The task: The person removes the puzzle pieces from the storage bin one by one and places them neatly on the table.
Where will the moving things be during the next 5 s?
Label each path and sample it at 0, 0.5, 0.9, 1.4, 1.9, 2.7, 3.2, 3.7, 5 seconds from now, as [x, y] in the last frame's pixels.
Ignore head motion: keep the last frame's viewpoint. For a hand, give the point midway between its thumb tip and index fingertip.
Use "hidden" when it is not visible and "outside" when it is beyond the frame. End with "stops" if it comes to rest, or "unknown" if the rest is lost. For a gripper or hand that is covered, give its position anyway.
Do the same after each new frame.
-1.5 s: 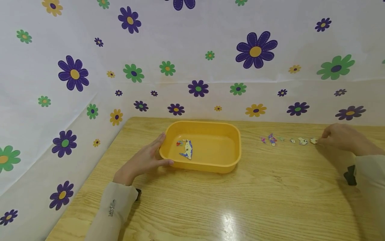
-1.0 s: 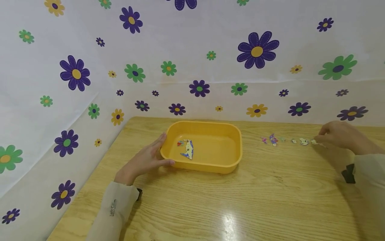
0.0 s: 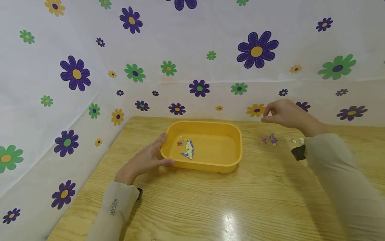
right hand: [261, 120] [244, 116] [230, 118] [213, 119] [199, 125] [192, 141] [191, 147] [192, 149] [196, 147]

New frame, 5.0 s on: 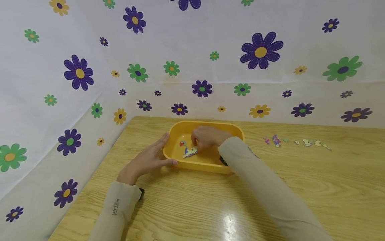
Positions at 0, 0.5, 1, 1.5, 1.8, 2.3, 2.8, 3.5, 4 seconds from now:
large cream and blue puzzle piece: [191, 152] [194, 144] [198, 135] [209, 133] [217, 133] [233, 131] [254, 129] [285, 131] [302, 133]
right hand: [198, 147] [201, 142] [206, 133] [216, 132] [224, 132] [239, 132] [259, 131] [289, 134] [306, 136]

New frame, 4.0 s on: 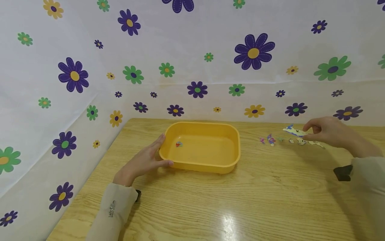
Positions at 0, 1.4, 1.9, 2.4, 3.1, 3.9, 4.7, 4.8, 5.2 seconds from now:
large cream and blue puzzle piece: [295, 132] hidden hidden [335, 147] stops

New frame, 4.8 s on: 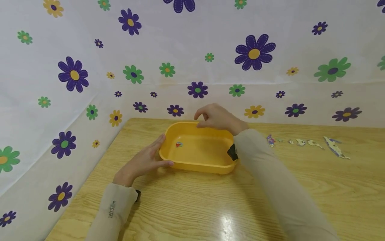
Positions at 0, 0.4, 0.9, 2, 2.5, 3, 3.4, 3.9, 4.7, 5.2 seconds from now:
yellow plastic storage bin: [200, 147] [204, 148] [208, 150] [211, 150] [211, 150] [210, 150] hidden hidden [211, 150] hidden
tiny red and green puzzle piece: [179, 145] [179, 145] [179, 145] [188, 147] [189, 138] [207, 124] [221, 123] [240, 123] [276, 128] hidden
right hand: [197, 123] [191, 133] [192, 142] [189, 147] [191, 139] [206, 126] [221, 123] [237, 124] [271, 130] unknown

